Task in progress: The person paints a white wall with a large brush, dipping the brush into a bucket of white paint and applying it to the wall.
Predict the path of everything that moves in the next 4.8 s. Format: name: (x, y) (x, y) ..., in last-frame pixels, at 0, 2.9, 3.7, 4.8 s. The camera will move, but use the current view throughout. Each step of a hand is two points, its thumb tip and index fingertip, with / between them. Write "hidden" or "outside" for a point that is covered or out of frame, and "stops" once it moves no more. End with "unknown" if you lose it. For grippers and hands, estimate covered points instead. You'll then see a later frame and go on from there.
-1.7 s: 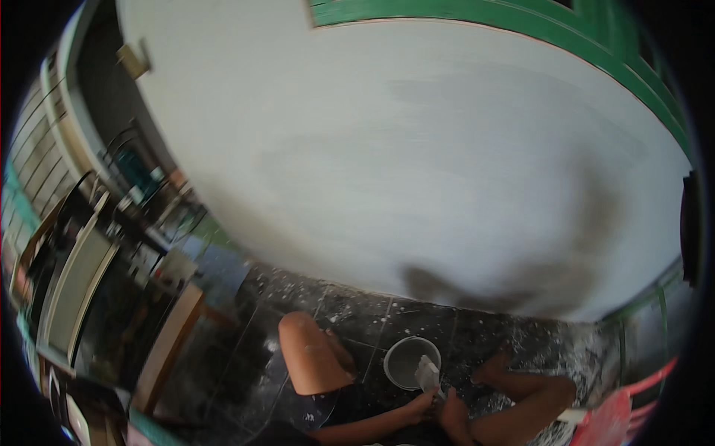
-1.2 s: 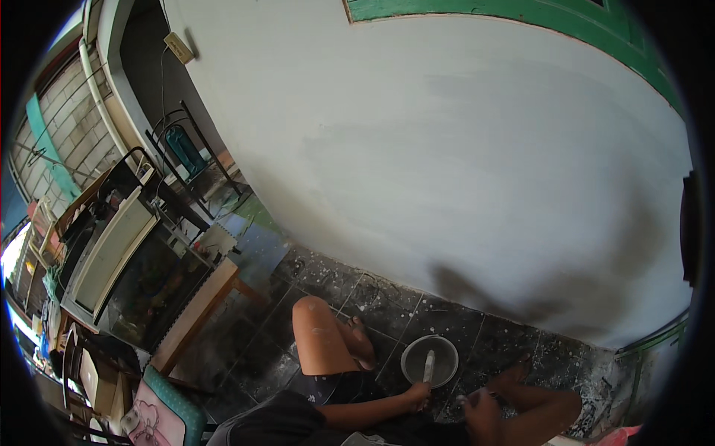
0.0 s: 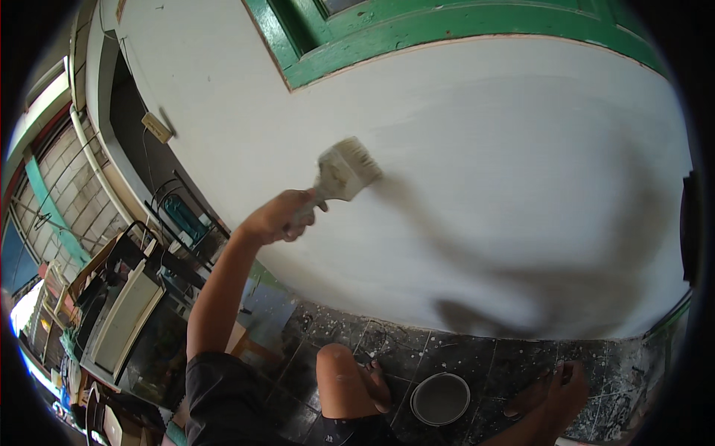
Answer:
wide paint brush with red-tipped handle: (338, 178) (360, 186) (278, 188) (259, 197)
left hand: (309, 190)/(320, 210) (337, 231)/(347, 216) (266, 203)/(269, 209) (257, 217)/(254, 216)
right hand: (564, 366)/(567, 370) (511, 350)/(520, 353) (522, 352)/(528, 358) (499, 345)/(506, 347)

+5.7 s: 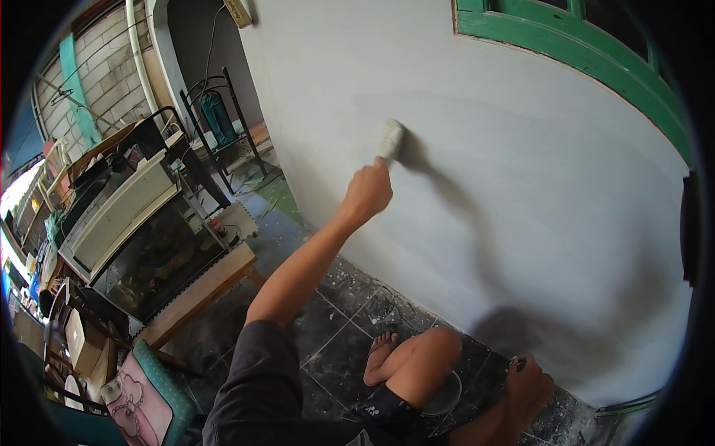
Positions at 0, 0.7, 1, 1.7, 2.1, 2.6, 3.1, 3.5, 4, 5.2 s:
wide paint brush with red-tipped handle: (389, 145) (442, 203) (469, 342) (430, 389) (432, 388) (459, 403) (456, 408) (461, 408) (636, 356) (641, 336)
left hand: (373, 174)/(368, 169) (420, 228)/(415, 218) (457, 354)/(453, 359) (420, 276)/(418, 279) (414, 280)/(410, 280) (427, 272)/(425, 272) (418, 272)/(416, 275) (428, 269)/(426, 270) (396, 239)/(397, 240) (375, 252)/(373, 249)
right hand: (519, 362)/(524, 366) (515, 357)/(520, 360) (458, 379)/(476, 357) (428, 389)/(433, 385) (434, 393)/(440, 386) (469, 408)/(471, 405) (461, 411)/(460, 414) (465, 410)/(466, 415) (632, 373)/(639, 367) (631, 346)/(638, 342)

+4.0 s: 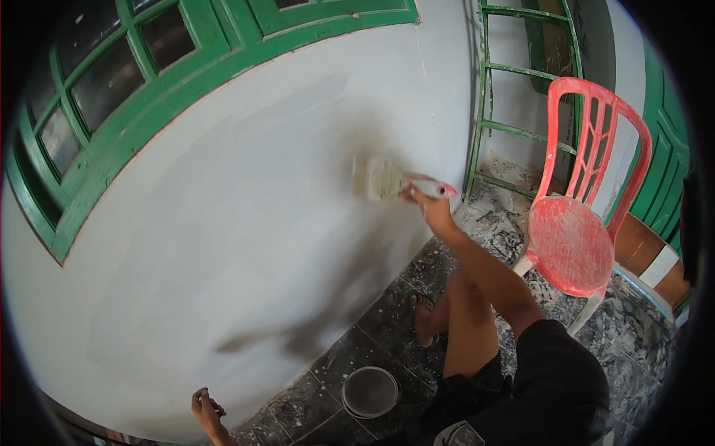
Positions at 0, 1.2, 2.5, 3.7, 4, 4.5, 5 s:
wide paint brush with red-tipped handle: (393, 182) (379, 171) (355, 156) (387, 118) (356, 127) (347, 131) (371, 110)
left hand: (204, 392)/(207, 391) (218, 408)/(218, 407) (217, 402)/(218, 399) (218, 399)/(219, 397) stops
right hand: (410, 187)/(408, 176) (384, 186)/(384, 176) (365, 165)/(361, 158) (391, 122)/(386, 115) (373, 129)/(370, 121) (351, 135)/(347, 131) (371, 113)/(368, 107)

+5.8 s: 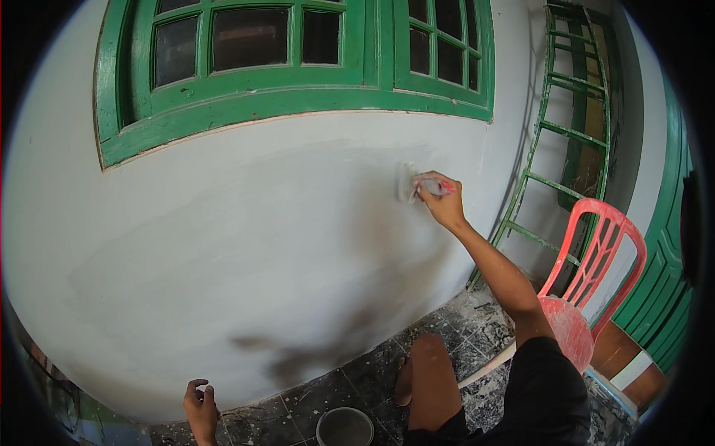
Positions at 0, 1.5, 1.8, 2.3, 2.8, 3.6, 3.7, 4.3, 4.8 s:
wide paint brush with red-tipped handle: (417, 183) (344, 431) (337, 431) (359, 417) (346, 428) (368, 421) (367, 420) (341, 433) (363, 419)
left hand: (207, 389)/(206, 384) (199, 400)/(197, 394) (194, 397)/(192, 389) (206, 398)/(203, 394) (216, 392)/(213, 388) (215, 392)/(213, 390) (215, 394)/(213, 391) (214, 392)/(213, 389) (203, 394)/(202, 391)
right hand: (421, 186)/(419, 179) (346, 430)/(341, 427) (341, 433)/(338, 429) (366, 409)/(363, 408) (347, 431)/(345, 426) (382, 410)/(381, 409) (381, 413)/(380, 411) (342, 436)/(341, 431) (375, 412)/(372, 410)

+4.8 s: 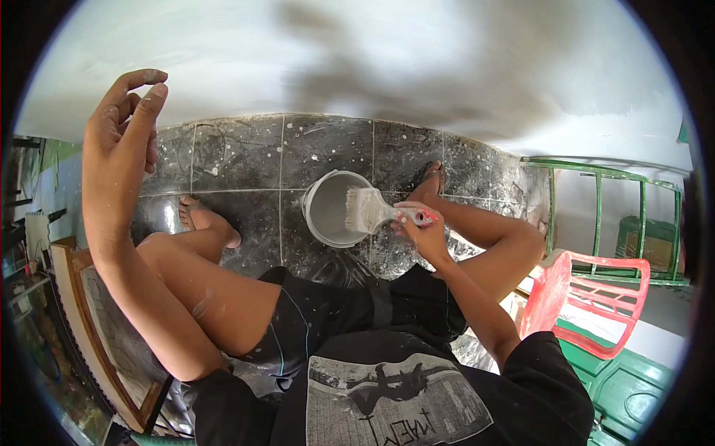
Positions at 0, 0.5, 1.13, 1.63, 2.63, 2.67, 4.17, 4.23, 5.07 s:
wide paint brush with red-tipped handle: (380, 212) (379, 220) (372, 224) (369, 224) hidden hidden hidden hidden hidden
left hand: (163, 86)/(168, 78) (161, 98)/(162, 96) (256, 122)/(238, 125) (333, 136)/(317, 133) (350, 193)/(359, 195) (349, 189)/(357, 191) unknown
right hand: (401, 214)/(398, 208) (396, 235)/(394, 222) (386, 239)/(385, 229) (378, 235)/(378, 223) (426, 217)/(432, 192) (431, 210)/(436, 186) (425, 197)/(424, 188) (424, 198)/(423, 189) (402, 199)/(401, 194)

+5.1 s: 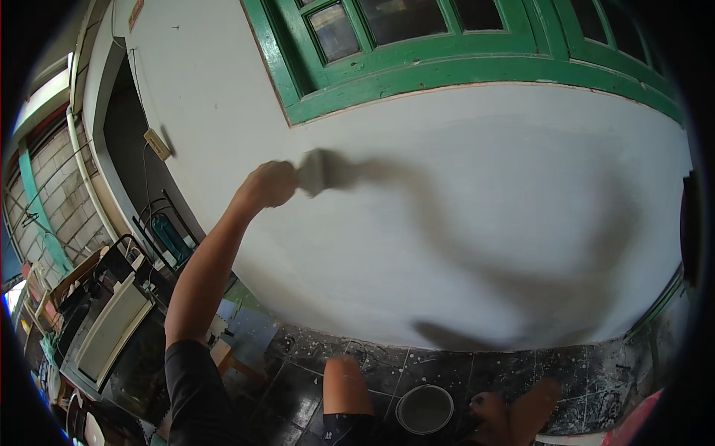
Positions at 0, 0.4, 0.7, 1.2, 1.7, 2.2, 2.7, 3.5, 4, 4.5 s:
wide paint brush with red-tipped handle: (311, 174) (392, 157) (253, 190) (316, 167) (296, 179) (276, 193) (285, 205) (251, 221) (261, 210) (257, 215)
left hand: (295, 181)/(285, 188) (370, 163)/(361, 178) (245, 199)/(241, 208) (301, 183)/(292, 188) (276, 188)/(274, 195) (259, 209)/(260, 208) (271, 214)/(269, 216) (244, 234)/(243, 235) (257, 227)/(254, 227) (248, 230)/(246, 232)
right hand: (471, 405)/(474, 402) (466, 403)/(468, 401) (470, 405)/(473, 402) (465, 399)/(468, 397) (462, 399)/(464, 398) (461, 396)/(464, 395) (463, 396)/(464, 394) (444, 398)/(446, 394) stops

